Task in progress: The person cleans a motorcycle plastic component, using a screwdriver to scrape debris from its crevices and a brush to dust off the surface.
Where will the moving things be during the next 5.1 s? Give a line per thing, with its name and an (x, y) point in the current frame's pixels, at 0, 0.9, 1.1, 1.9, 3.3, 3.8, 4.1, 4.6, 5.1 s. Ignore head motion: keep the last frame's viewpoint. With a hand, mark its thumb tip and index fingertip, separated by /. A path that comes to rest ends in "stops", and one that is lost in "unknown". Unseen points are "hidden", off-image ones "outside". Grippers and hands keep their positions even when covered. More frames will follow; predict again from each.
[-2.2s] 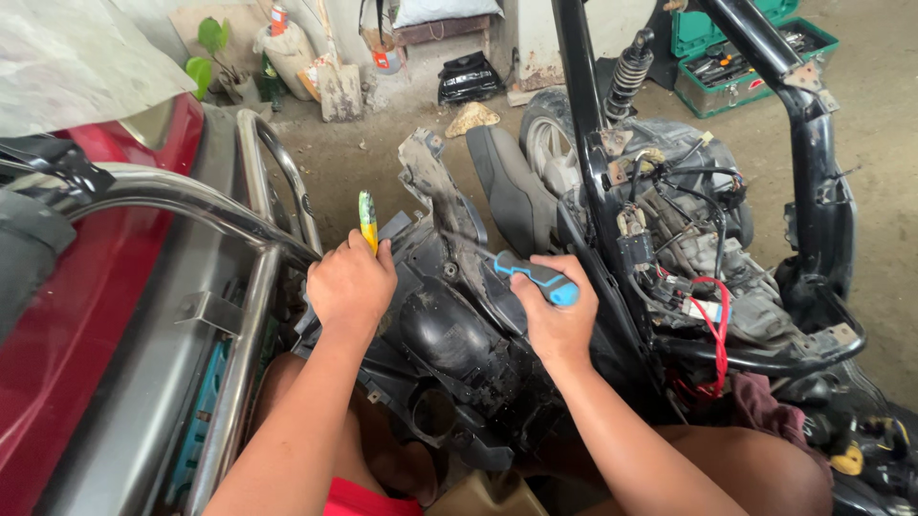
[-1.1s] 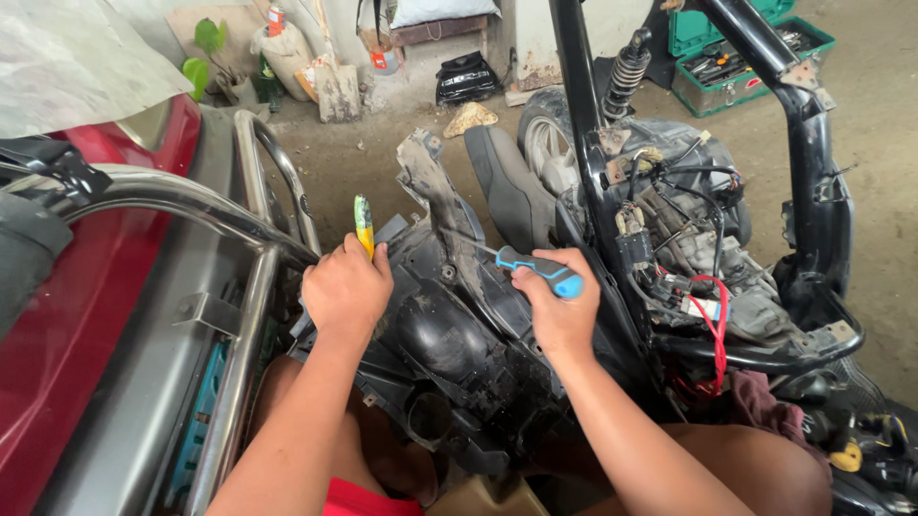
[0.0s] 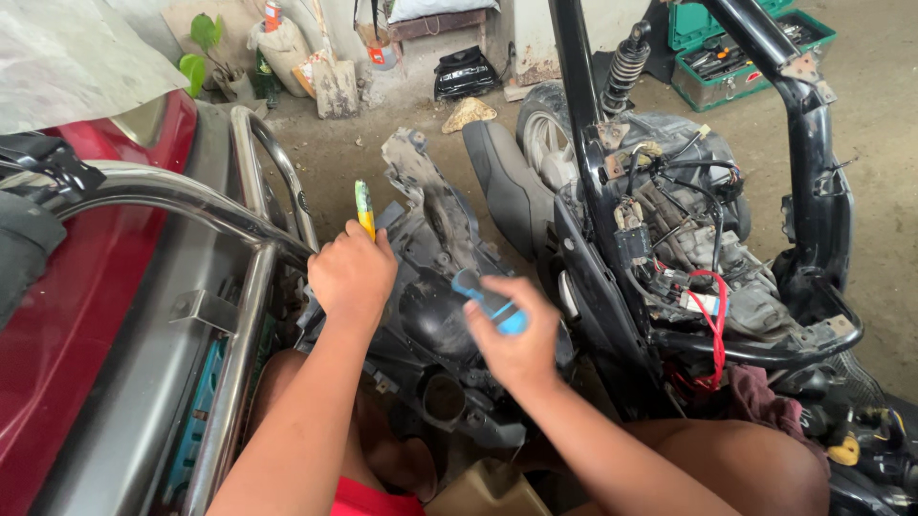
blue and gray screwdriver: (469, 287) (429, 301) (428, 306) (419, 313) (436, 307) (442, 298) (438, 304) (429, 315) (433, 308)
yellow-handled paintbrush: (369, 234) (346, 231) stops
dusty black plastic motorcycle panel: (435, 304) (416, 298) stops
left hand: (383, 234)/(359, 246) (359, 234)/(338, 247) stops
right hand: (472, 304)/(487, 282) (433, 331)/(442, 305) (433, 337)/(440, 311) (430, 344)/(431, 327) (438, 339)/(451, 299) (441, 332)/(456, 290) (440, 339)/(454, 299) (433, 352)/(447, 311) (440, 340)/(450, 298)

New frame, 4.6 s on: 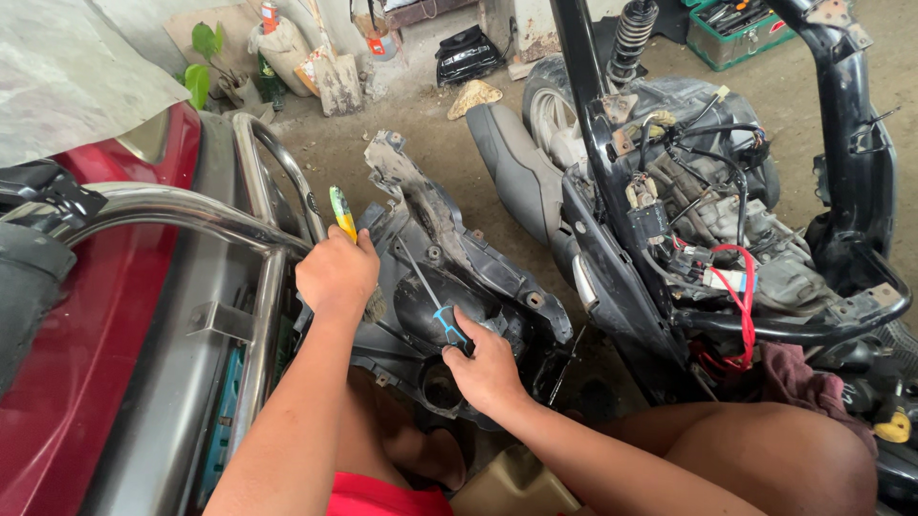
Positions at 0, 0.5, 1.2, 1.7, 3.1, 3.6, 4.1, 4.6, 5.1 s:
blue and gray screwdriver: (442, 311) (445, 303) (452, 296) (454, 297) (464, 283) (462, 288) (469, 286) (485, 275) (471, 285)
yellow-handled paintbrush: (350, 235) (348, 237) (350, 237) (353, 235) (357, 234) (362, 231) (358, 236) (357, 253) (342, 235)
left hand: (365, 233)/(343, 249) (362, 235)/(340, 251) (365, 236)/(343, 251) (366, 233)/(345, 250) (371, 233)/(349, 248) (375, 230)/(355, 245) (371, 232)/(349, 247) (363, 236)/(349, 251) (323, 209)/(349, 226)
right hand: (448, 348)/(460, 305) (454, 335)/(462, 292) (458, 332)/(468, 285) (466, 340)/(467, 284) (467, 323)/(479, 274) (469, 327)/(478, 278) (474, 322)/(486, 274) (481, 312)/(497, 279) (473, 319)/(485, 297)

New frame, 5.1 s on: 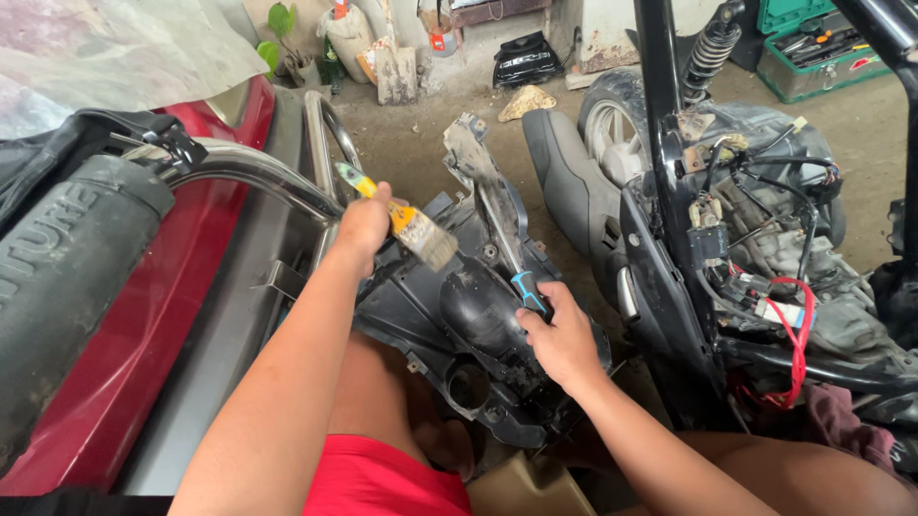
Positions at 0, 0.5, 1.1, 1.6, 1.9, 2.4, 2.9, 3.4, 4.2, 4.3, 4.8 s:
blue and gray screwdriver: (521, 278) (510, 300) (499, 300) (486, 305) (483, 307) (483, 305) (484, 304) (482, 299) (487, 295) stops
yellow-handled paintbrush: (397, 215) (371, 202) (381, 197) (374, 183) (358, 190) (364, 189) (368, 189) stops
dusty black plastic motorcycle panel: (479, 294) (477, 287) (479, 275) (484, 267) stops
left hand: (385, 187)/(404, 207) (341, 180)/(372, 189) (357, 171)/(382, 184) (353, 159)/(371, 171) (330, 172)/(337, 173) (338, 171)/(350, 172) (346, 170)/(359, 173) (349, 167)/(362, 174) (353, 171)/(365, 176) (352, 168)/(359, 169) (351, 169)/(359, 171)
right hand: (519, 311)/(533, 292) (527, 323)/(522, 299) (507, 320)/(511, 288) (498, 336)/(490, 291) (496, 341)/(486, 295) (495, 341)/(482, 295) (496, 348)/(481, 300) (500, 345)/(482, 298) stops

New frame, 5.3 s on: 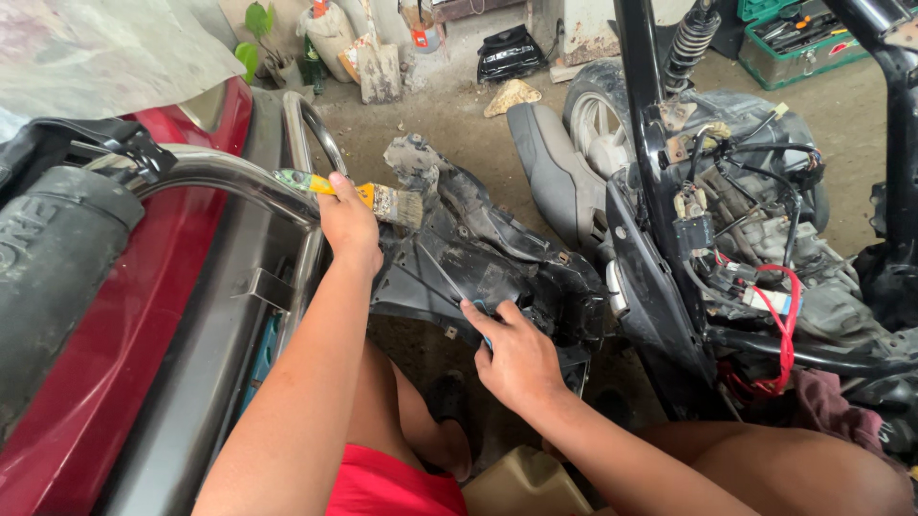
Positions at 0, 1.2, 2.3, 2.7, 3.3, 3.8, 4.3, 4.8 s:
blue and gray screwdriver: (465, 304) (470, 310) (488, 290) (483, 291) (490, 286) (499, 278) (524, 279) (532, 271)
yellow-handled paintbrush: (357, 195) (361, 202) (372, 227) (375, 228) (376, 229) (382, 230) (382, 231) (394, 222)
dusty black plastic motorcycle panel: (472, 268) (472, 268) (470, 279) (469, 279) (470, 281) (471, 283) (472, 286) (479, 285)
left hand: (335, 173)/(340, 175) (337, 178)/(346, 180) (348, 187)/(366, 208) (399, 210)/(373, 219) (403, 218)/(379, 224) (401, 222)/(383, 225) (397, 220)/(378, 223) (409, 214)/(389, 213)
right hand: (485, 348)/(466, 303) (490, 355)/(469, 305) (504, 334)/(487, 287) (498, 333)/(482, 292) (501, 329)/(490, 285) (507, 322)/(496, 278) (532, 308)/(529, 266) (542, 308)/(533, 265)

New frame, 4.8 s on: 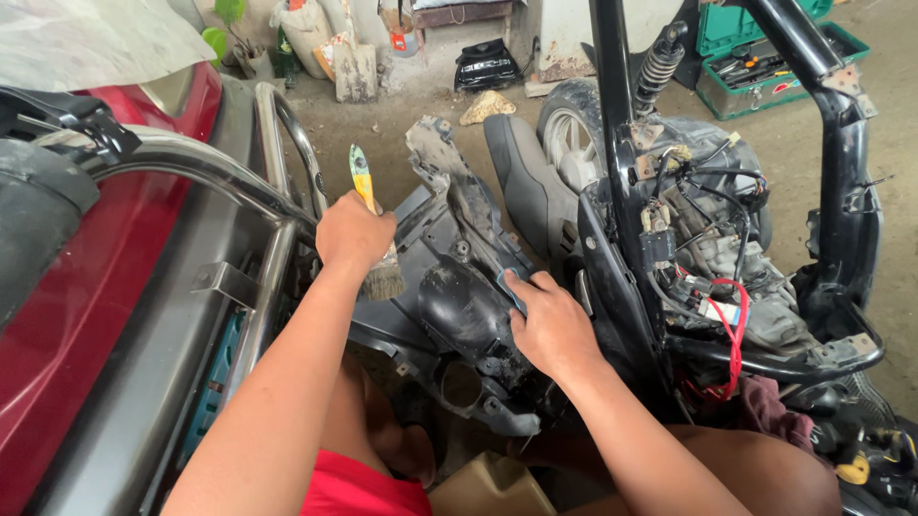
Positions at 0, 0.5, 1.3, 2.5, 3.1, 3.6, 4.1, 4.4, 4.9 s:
blue and gray screwdriver: (508, 278) (516, 285) (520, 276) (524, 258) (541, 255) (532, 270) (536, 294) (542, 296) (527, 297)
left hand: (389, 216)/(369, 213) (382, 227)/(372, 215) (373, 227)/(363, 226) (386, 227)/(380, 223) (390, 229)/(373, 224) (382, 226)/(369, 225) (379, 218)/(372, 217) (372, 217)/(364, 216) (368, 219)/(361, 215)
right hand: (515, 314)/(509, 272) (530, 315)/(522, 272) (544, 289)/(549, 264) (548, 259)/(564, 241) (570, 254)/(588, 237) (568, 285)/(569, 256) (547, 317)/(544, 283) (560, 324)/(548, 284) (543, 324)/(532, 283)

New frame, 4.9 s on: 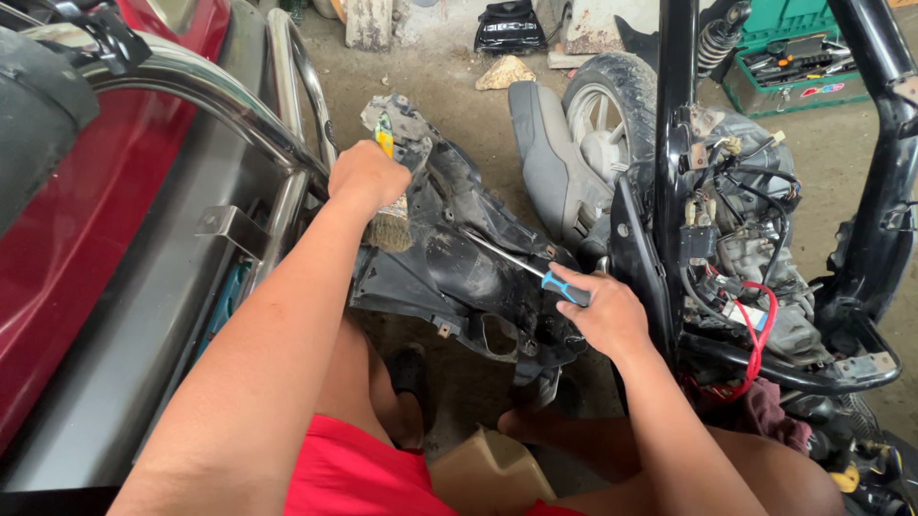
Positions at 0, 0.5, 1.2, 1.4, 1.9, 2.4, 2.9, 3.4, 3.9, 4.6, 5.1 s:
blue and gray screwdriver: (549, 280) (549, 275) (562, 286) (538, 280) (548, 272) (552, 257) (561, 280) (549, 281) (550, 278) (555, 279) (557, 278)
yellow-handled paintbrush: (387, 185) (399, 186) (377, 190) (379, 191) (382, 191) (389, 188) (369, 195) (370, 190) (376, 189) stops
left hand: (389, 175)/(379, 170) (402, 175)/(391, 172) (382, 183)/(371, 180) (381, 182)/(370, 180) (385, 182)/(375, 178) (393, 181)/(382, 176) (371, 185)/(359, 182) (372, 183)/(362, 180) (377, 181)/(367, 179) stops
right hand: (562, 309)/(556, 265) (560, 303)/(556, 260) (572, 311)/(566, 272) (549, 306)/(545, 268) (573, 294)/(557, 261) (567, 283)/(558, 248) (578, 299)/(573, 269) (563, 302)/(559, 273) (565, 298)/(562, 270) (569, 299)/(566, 271) (576, 296)/(572, 268)

